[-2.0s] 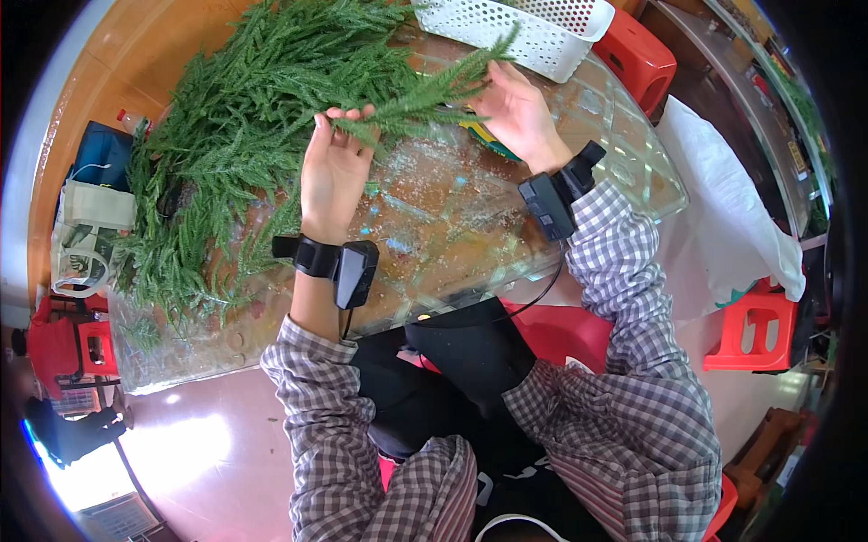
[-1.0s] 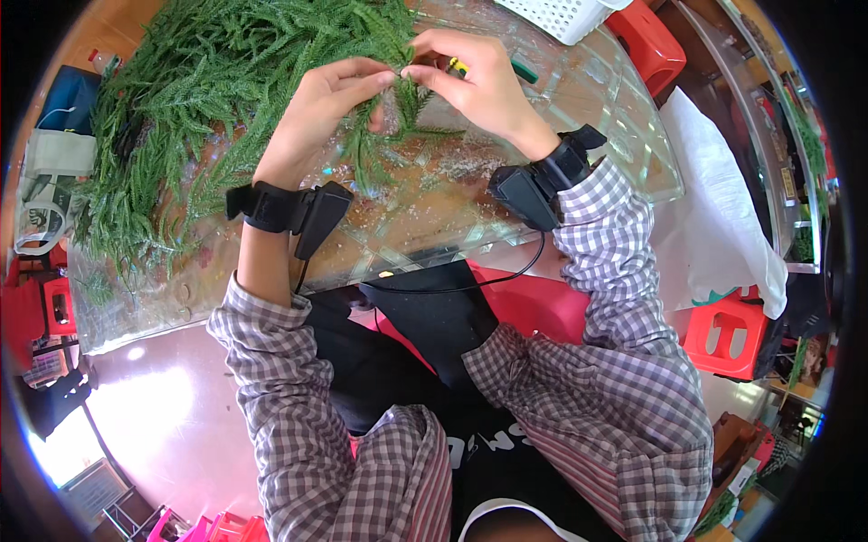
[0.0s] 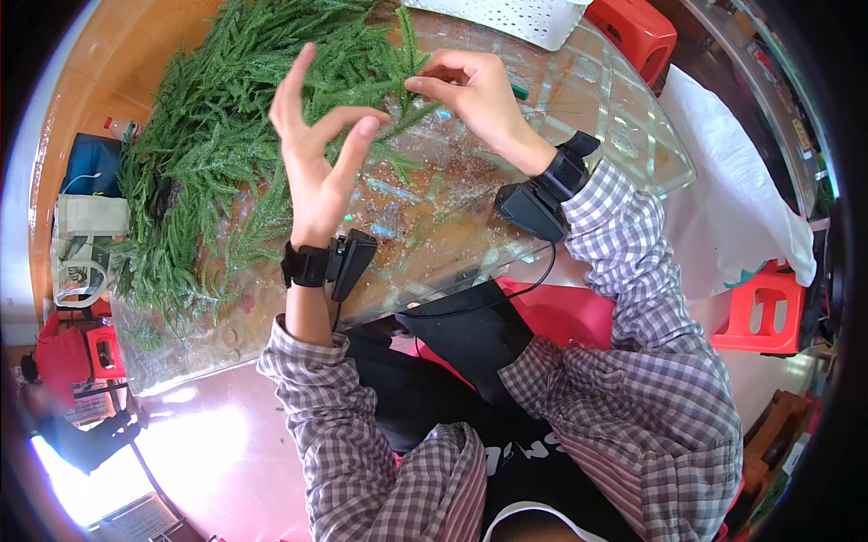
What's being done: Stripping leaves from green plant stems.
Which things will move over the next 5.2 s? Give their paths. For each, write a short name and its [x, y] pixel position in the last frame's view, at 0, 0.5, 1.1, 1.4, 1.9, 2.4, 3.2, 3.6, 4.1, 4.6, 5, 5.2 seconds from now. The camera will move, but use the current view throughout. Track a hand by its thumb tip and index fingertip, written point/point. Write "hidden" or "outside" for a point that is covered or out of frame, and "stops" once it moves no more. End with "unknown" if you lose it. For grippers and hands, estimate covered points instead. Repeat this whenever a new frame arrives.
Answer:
green conifer sprig: [399, 111] [390, 113] [394, 133] [398, 134] [399, 139] [401, 144] [380, 139] [380, 141] [390, 146] [413, 154] stops
left hand: [387, 135]/[378, 115] [366, 120]/[371, 89] [367, 124]/[385, 95] [374, 128]/[381, 109] [375, 133]/[376, 130] [374, 130]/[379, 128] [359, 124]/[356, 126] [355, 120]/[353, 134] [358, 128]/[361, 139] [379, 139]/[392, 130] [380, 145]/[405, 122] [382, 149]/[409, 125]
right hand: [412, 87]/[412, 84] [403, 97]/[403, 96] [397, 112]/[398, 104] [400, 113]/[409, 113] [396, 116]/[405, 117] [399, 114]/[404, 98] [402, 126]/[382, 94] [403, 133]/[380, 107] [412, 141]/[394, 128] [417, 131]/[410, 138] [423, 123]/[409, 120] [422, 132]/[411, 128]

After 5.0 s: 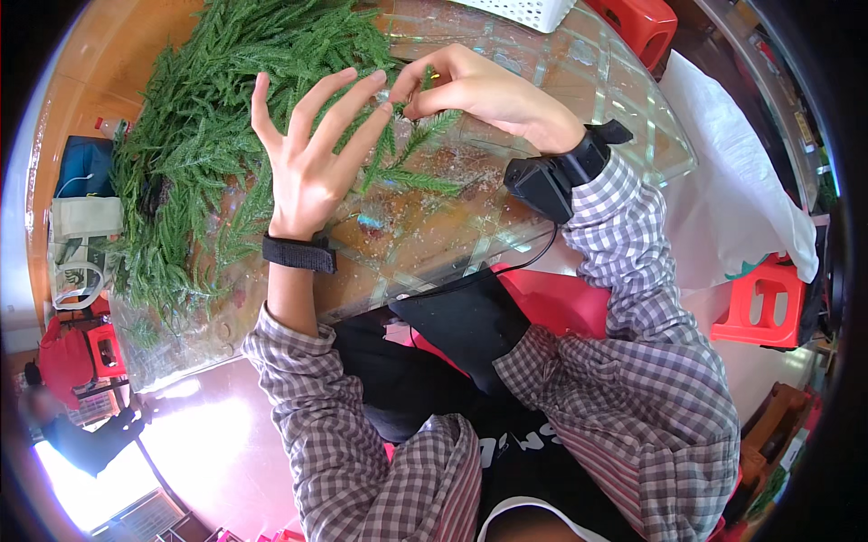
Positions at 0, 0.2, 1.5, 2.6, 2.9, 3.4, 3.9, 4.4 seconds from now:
green conifer sprig: [396, 141] [397, 141] [379, 147] [381, 116] [374, 119] stops
left hand: [363, 134]/[387, 109] [366, 137]/[391, 112] [352, 144]/[350, 131] [358, 102]/[355, 72] [342, 108]/[358, 83] [346, 112]/[365, 94] [353, 116]/[360, 103] [362, 120]/[357, 118]
right hand: [408, 109]/[394, 106] [407, 118]/[396, 114] [390, 132]/[391, 123] [398, 97]/[395, 75] [392, 109]/[388, 91] [392, 119]/[396, 106] [394, 114]/[395, 102] [402, 112]/[382, 105]

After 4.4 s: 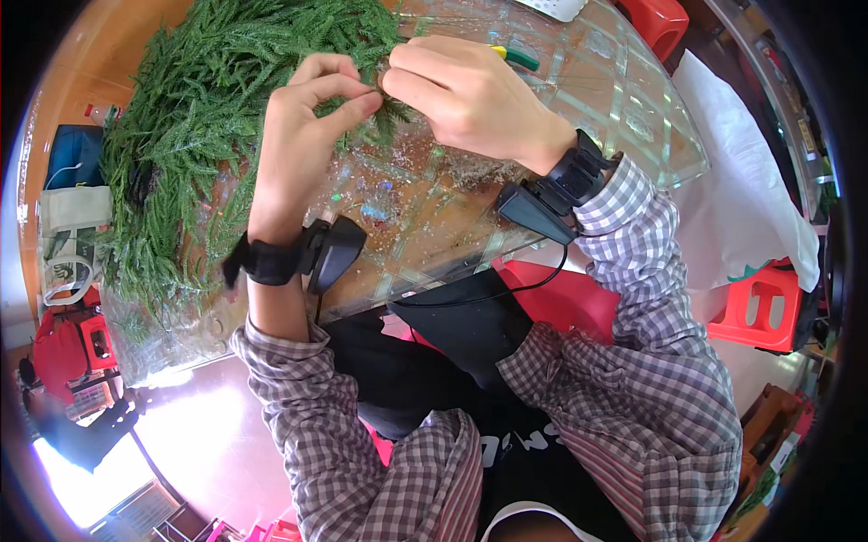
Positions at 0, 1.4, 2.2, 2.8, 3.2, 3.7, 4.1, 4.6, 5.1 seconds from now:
green conifer sprig: [382, 106] [397, 117] [396, 124] [387, 121] [378, 104] [361, 94] [363, 93] [371, 106] [378, 117]
left hand: [369, 101]/[363, 98] [358, 102]/[386, 76] [356, 108]/[380, 84] [341, 110]/[358, 86] [364, 106]/[368, 112] [338, 80]/[319, 61] [348, 80]/[351, 42] [348, 91]/[361, 59] [355, 97]/[366, 62]
right hand: [414, 94]/[394, 85] [408, 96]/[413, 96] [414, 110]/[398, 98] [398, 110]/[384, 90] [414, 99]/[388, 93] [386, 77]/[385, 80] [392, 85]/[383, 84] [396, 92]/[383, 87] [438, 101]/[387, 90]

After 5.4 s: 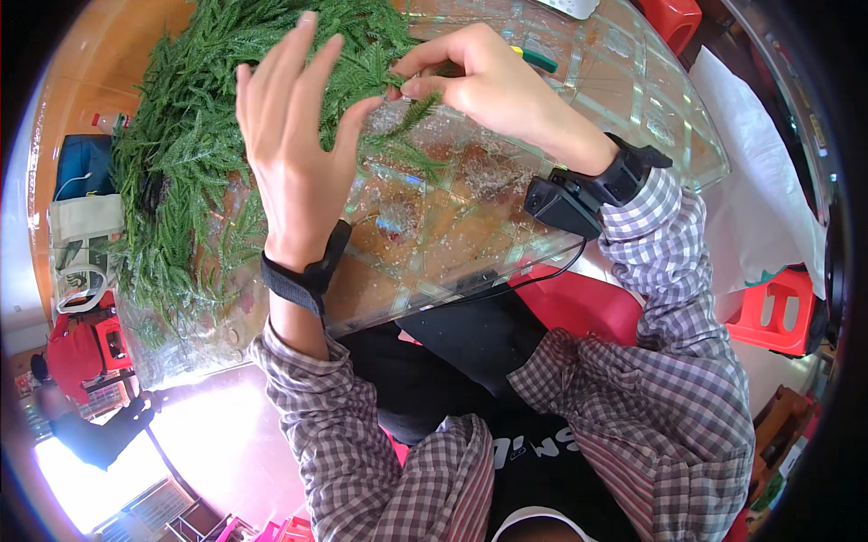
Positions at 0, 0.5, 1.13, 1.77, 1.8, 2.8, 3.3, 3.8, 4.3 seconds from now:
green conifer sprig: [388, 100] [385, 97] [386, 106] [356, 111] [357, 111] [383, 111] [385, 122] [391, 119] [398, 109]
left hand: [359, 91]/[347, 60] [358, 106]/[341, 92] [367, 97]/[372, 117] [324, 86]/[351, 128] [323, 86]/[351, 128] [366, 98]/[370, 128] [360, 102]/[370, 150] [369, 94]/[380, 144] [400, 132]/[377, 121]
right hand: [413, 88]/[398, 74] [406, 101]/[387, 79] [408, 96]/[384, 89] [423, 97]/[351, 102] [422, 98]/[351, 102] [416, 93]/[402, 86] [431, 125]/[410, 120] [438, 125]/[423, 115] [430, 105]/[407, 86]

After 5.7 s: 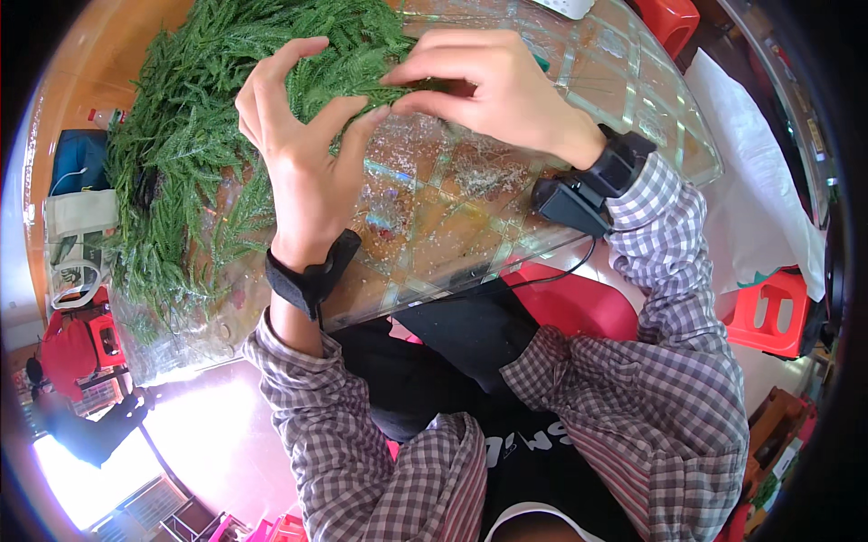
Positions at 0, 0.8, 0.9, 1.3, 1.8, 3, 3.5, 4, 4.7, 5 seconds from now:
green conifer sprig: [377, 95] [387, 103] [389, 102] [378, 94] [388, 91] [396, 116] [399, 127] [394, 126] [393, 111] [388, 101]
left hand: [373, 118]/[360, 107] [377, 112]/[367, 103] [377, 113]/[366, 103] [341, 106]/[326, 99] [366, 109]/[334, 114] [382, 121]/[342, 139] [366, 106]/[356, 166] [379, 130]/[371, 137] [381, 128]/[376, 131] [384, 124]/[378, 125]
right hand: [409, 106]/[394, 81] [400, 94]/[395, 95] [405, 104]/[394, 105] [422, 83]/[401, 59] [427, 81]/[412, 66] [416, 100]/[405, 88] [413, 97]/[412, 96] [411, 111]/[433, 96] [417, 111]/[438, 92] [421, 101]/[438, 81]

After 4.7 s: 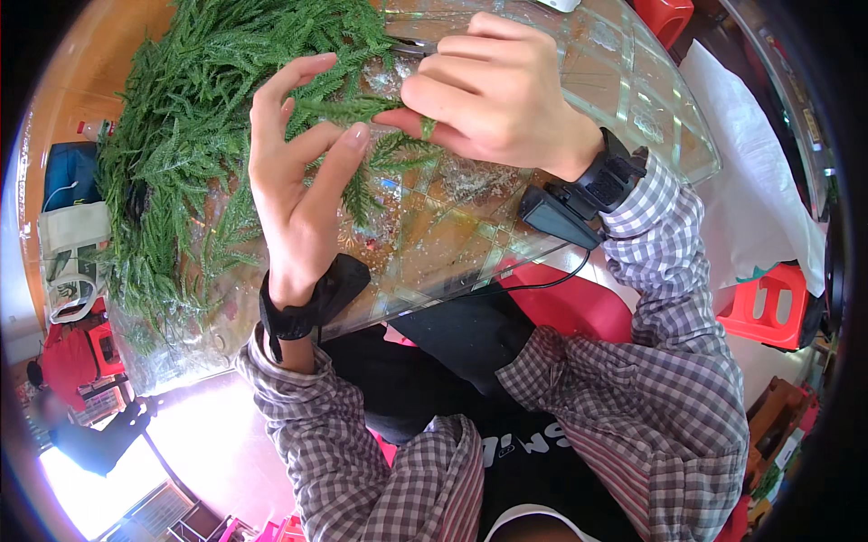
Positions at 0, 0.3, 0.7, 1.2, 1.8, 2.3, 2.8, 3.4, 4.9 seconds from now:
green conifer sprig: [374, 119] [369, 109] [369, 102] [381, 102] [385, 120] [392, 134] [389, 127] [393, 119] [399, 119]
left hand: [362, 138]/[358, 141] [366, 134]/[360, 134] [355, 126]/[341, 112] [371, 132]/[354, 121] [366, 131]/[351, 119] [378, 139]/[356, 121] [378, 145]/[359, 129] [375, 140]/[352, 129] [374, 137]/[357, 131]
right hand: [400, 118]/[421, 98] [405, 108]/[421, 86] [388, 101]/[392, 97] [401, 88]/[395, 88] [394, 127]/[398, 115] [391, 132]/[408, 125] [386, 107]/[403, 114] [397, 92]/[397, 98] [396, 95]/[397, 97]

